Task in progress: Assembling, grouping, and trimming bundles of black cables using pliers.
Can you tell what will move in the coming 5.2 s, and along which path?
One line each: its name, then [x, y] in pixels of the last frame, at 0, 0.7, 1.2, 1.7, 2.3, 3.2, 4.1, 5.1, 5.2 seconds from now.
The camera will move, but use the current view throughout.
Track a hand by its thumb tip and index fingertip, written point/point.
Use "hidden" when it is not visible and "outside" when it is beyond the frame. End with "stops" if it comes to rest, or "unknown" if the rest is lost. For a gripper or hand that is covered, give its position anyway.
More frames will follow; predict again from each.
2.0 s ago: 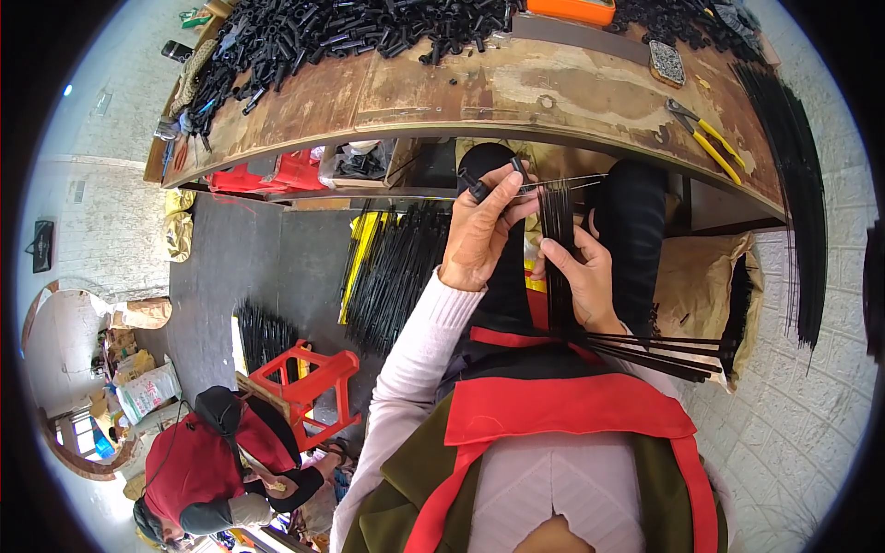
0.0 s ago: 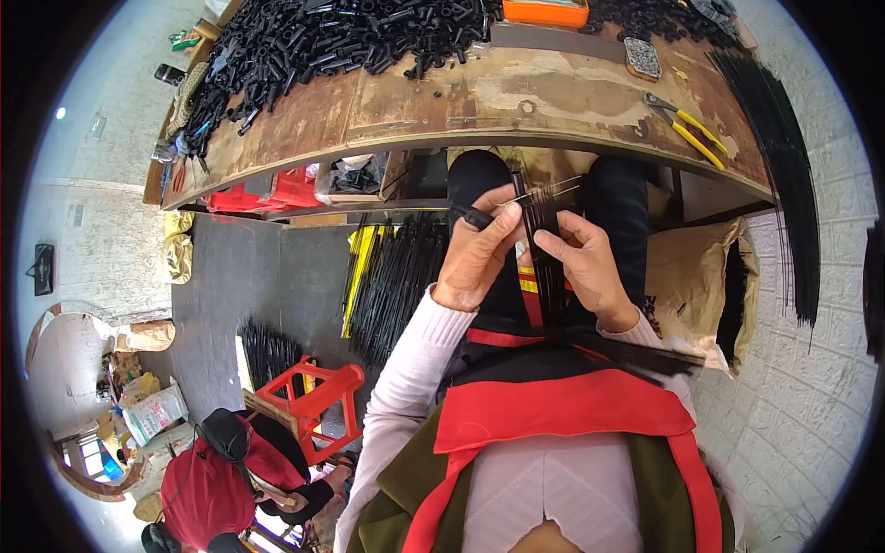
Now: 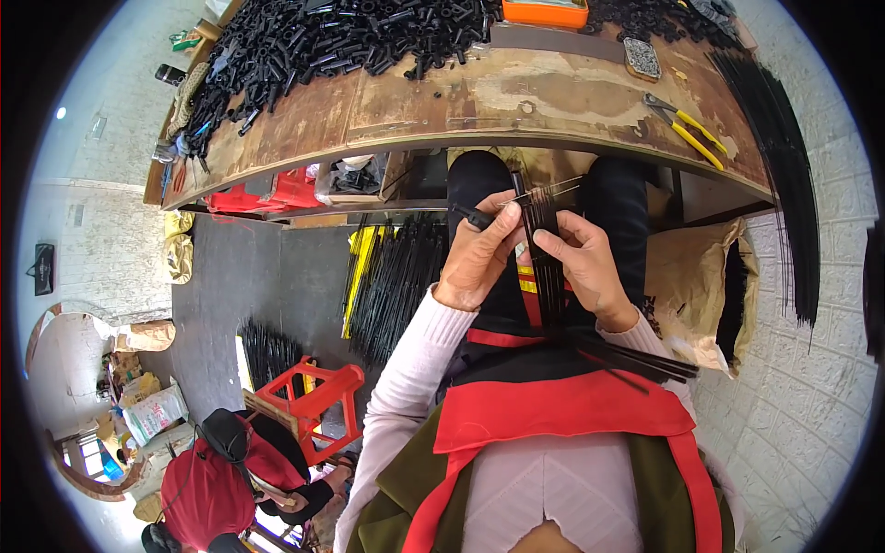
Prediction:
bundle of black rods: [548, 270] [546, 275] [547, 273] [546, 269] [547, 269] [542, 267] [543, 266] [531, 252] [520, 244]
long black plastic tube: [520, 188] [523, 191] [517, 162] [512, 149] [517, 156] [506, 161] [506, 160] [495, 161] [489, 167]
short black plastic sleeve: [473, 216] [466, 207] [519, 169] [514, 156] [519, 163] [508, 168] [509, 168] [498, 169] [492, 173]
left hand: [513, 209]/[518, 190] [493, 185]/[516, 168] [525, 181]/[529, 157] [522, 170]/[516, 147] [524, 178]/[520, 151] [513, 204]/[476, 145] [507, 198]/[491, 141] [499, 215]/[492, 185] [498, 220]/[489, 188]
right hand: [539, 237]/[529, 229] [539, 239]/[524, 223] [540, 236]/[525, 213] [539, 235]/[524, 214] [540, 233]/[525, 213] [533, 228]/[518, 210] [535, 227]/[517, 213] stops

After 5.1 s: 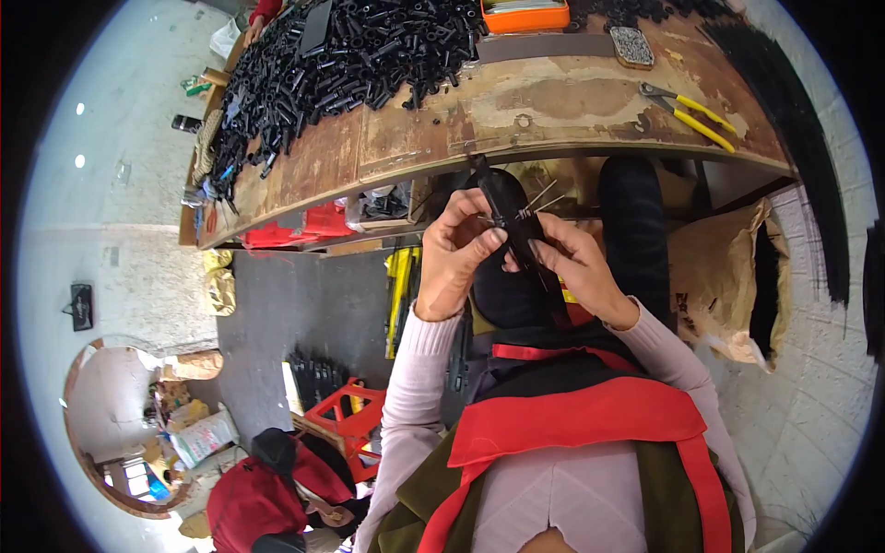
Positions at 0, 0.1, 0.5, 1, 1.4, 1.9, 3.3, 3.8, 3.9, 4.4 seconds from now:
bundle of black rods: [536, 270] [525, 263] [505, 258] [499, 244] [497, 246] [505, 212] [479, 214] [492, 224] stops
long black plastic tube: [489, 184] [484, 191] [470, 198] [467, 187] [470, 190] [507, 140] [482, 160] [493, 172] [496, 176] [508, 192]
short black plastic sleeve: [494, 192] [488, 197] [475, 205] [474, 195] [477, 198] [510, 147] [485, 167] [496, 180] [499, 184] [510, 199]
left hand: [499, 238]/[490, 208] [497, 243]/[488, 211] [490, 243]/[488, 205] [490, 231]/[485, 195] [493, 229]/[491, 195] [495, 192]/[509, 180] [528, 209]/[521, 197] [538, 222]/[540, 213] [533, 225]/[535, 218] [538, 230]/[552, 229]
right hand: [528, 247]/[514, 230] [527, 254]/[515, 233] [520, 259]/[515, 242] [517, 249]/[514, 238] [521, 246]/[516, 239] [533, 215]/[530, 200] [529, 218]/[526, 208] [537, 233]/[535, 228] [537, 236]/[528, 223] [539, 255]/[520, 240]

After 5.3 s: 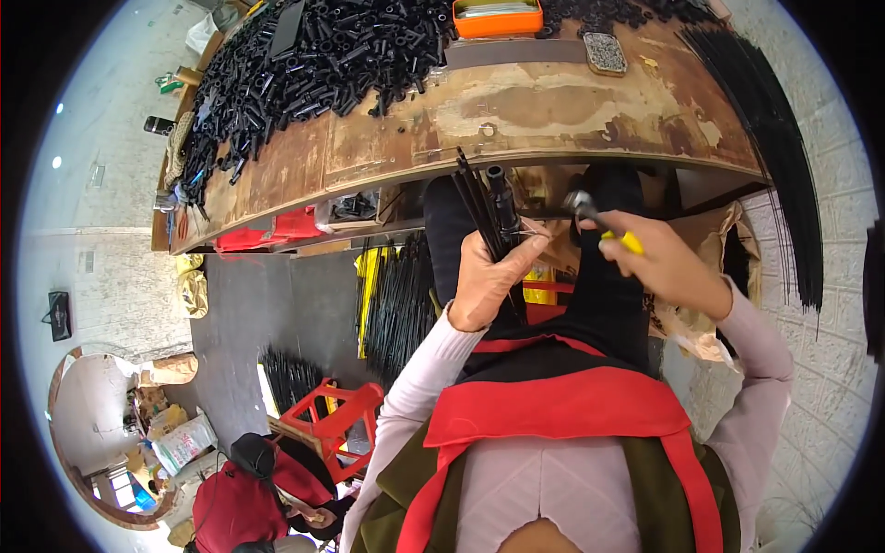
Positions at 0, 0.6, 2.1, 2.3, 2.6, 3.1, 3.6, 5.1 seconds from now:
yellow-handled pliers: [611, 229] [582, 241] [581, 281] [581, 285] [571, 285] [562, 270] [579, 240] [578, 230]
long black plastic tube: [502, 196] [510, 197] [518, 206] [516, 210] [510, 205] [491, 196] [496, 204] [503, 183]
short black plastic sleeve: [503, 203] [511, 205] [517, 213] [516, 219] [510, 214] [493, 203] [498, 211] [504, 192]
left hand: [543, 243]/[542, 222] [536, 250]/[550, 215] [536, 257]/[554, 233] [530, 263]/[557, 243] [527, 262]/[530, 248] [516, 244]/[519, 234] [520, 245]/[527, 247] [530, 227]/[529, 211]
right hand: [610, 242]/[595, 222] [606, 240]/[567, 203] [589, 284]/[597, 306] [583, 273]/[598, 324] [575, 285]/[585, 320] [560, 287]/[581, 293] [608, 246]/[572, 201] [605, 249]/[587, 206]

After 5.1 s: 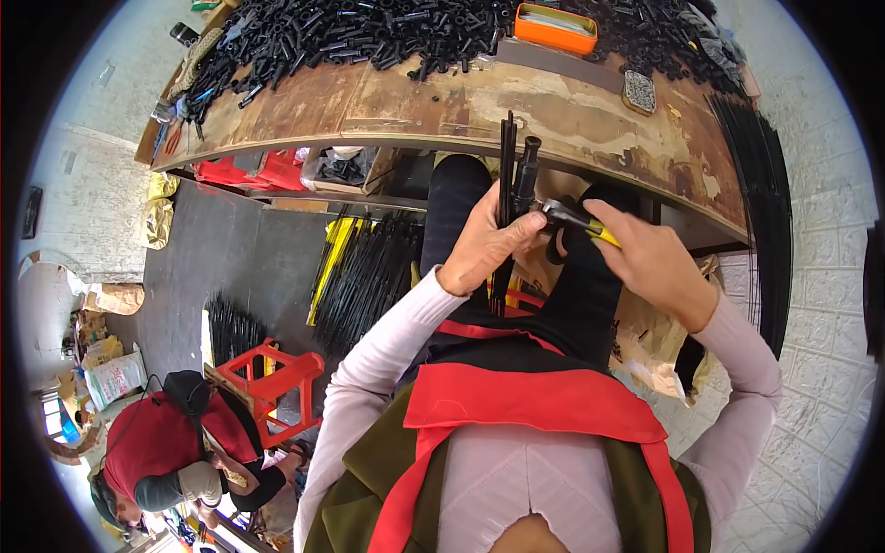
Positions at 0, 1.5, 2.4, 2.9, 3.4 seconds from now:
bundle of black rods: [506, 214] [501, 228] [501, 225] [512, 209] [516, 198]
yellow-handled pliers: [590, 225] [577, 257] [579, 254] [653, 107] [654, 72]
long black plastic tube: [527, 169] [521, 190] [522, 190] [524, 176] [528, 167]
short black plastic sleeve: [526, 177] [520, 198] [521, 198] [523, 183] [528, 174]
left hand: [544, 214]/[542, 201] [535, 240]/[549, 221] [539, 237]/[544, 222] [543, 214]/[548, 195] [549, 204]/[552, 196]
right hand: [605, 252]/[599, 209] [577, 277]/[572, 268] [574, 276]/[580, 280] [654, 124]/[654, 112] [647, 86]/[653, 90]

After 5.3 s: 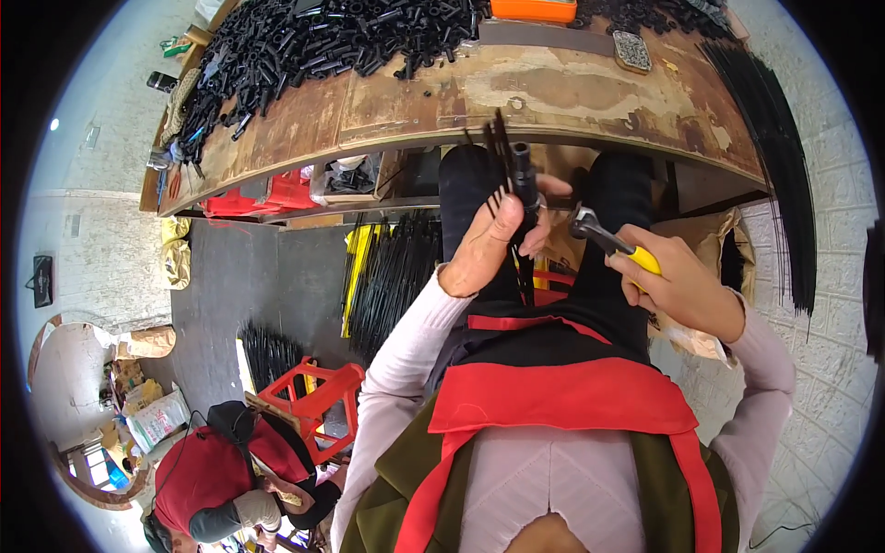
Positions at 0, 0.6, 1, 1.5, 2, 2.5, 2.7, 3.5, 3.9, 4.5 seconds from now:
bundle of black rods: [516, 221] [525, 239] [528, 231] [523, 204] [386, 179] [680, 189] [626, 243] [558, 236] [557, 250] [555, 244]
yellow-handled pliers: [622, 247] [621, 252] [629, 245] [595, 192] [618, 111] stops
long black plastic tube: [524, 173] [543, 189] [545, 182] [527, 138] [258, 142] [531, 174] hidden hidden hidden hidden
short black plastic sleeve: [526, 181] [542, 197] [544, 191] [527, 146] hidden hidden hidden hidden hidden hidden
left hand: [512, 198]/[564, 194] [539, 216]/[571, 225] [530, 205]/[572, 219] [515, 155]/[544, 175] [253, 150]/[302, 116] [495, 166]/[531, 156] [530, 231]/[557, 242] [555, 217]/[555, 198] [564, 230]/[556, 216] [567, 228]/[553, 216]
right hand: [611, 252]/[610, 256] [609, 262]/[626, 290] [628, 269]/[628, 270] [589, 210]/[600, 198] [563, 243]/[557, 220] [763, 229]/[780, 210] [650, 277]/[680, 247] [564, 225]/[577, 189] [567, 247]/[578, 217] [584, 240]/[610, 213]

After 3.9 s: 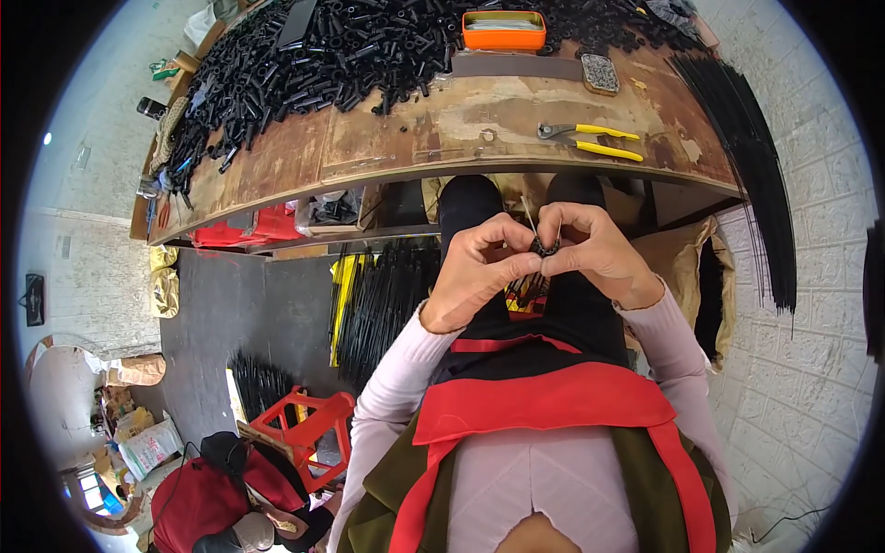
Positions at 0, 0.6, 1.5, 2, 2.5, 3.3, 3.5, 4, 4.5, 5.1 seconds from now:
bundle of black rods: [530, 279] [526, 274] [529, 240] [530, 235] [559, 253] [556, 273] [553, 269] [555, 272] [580, 253] [621, 266]
small black plastic cap: hidden hidden hidden hidden [604, 174] [605, 194] [601, 193] [609, 200] [619, 201] [650, 232]
left hand: [535, 260]/[528, 247] [537, 259]/[525, 247] [528, 222]/[510, 220] [531, 223]/[524, 210] [595, 220]/[605, 189] [590, 235]/[602, 204] [586, 233]/[597, 204] [590, 234]/[602, 206] [604, 230]/[606, 215] [633, 239]/[635, 239]
right hand: [539, 276]/[549, 246] [553, 270]/[578, 242] [623, 90]/[617, 85] [605, 46]/[604, 45] [623, 171]/[605, 161] [610, 200]/[608, 185] [618, 198]/[612, 184] [623, 199]/[616, 191] [621, 227]/[634, 205] [656, 246]/[665, 229]

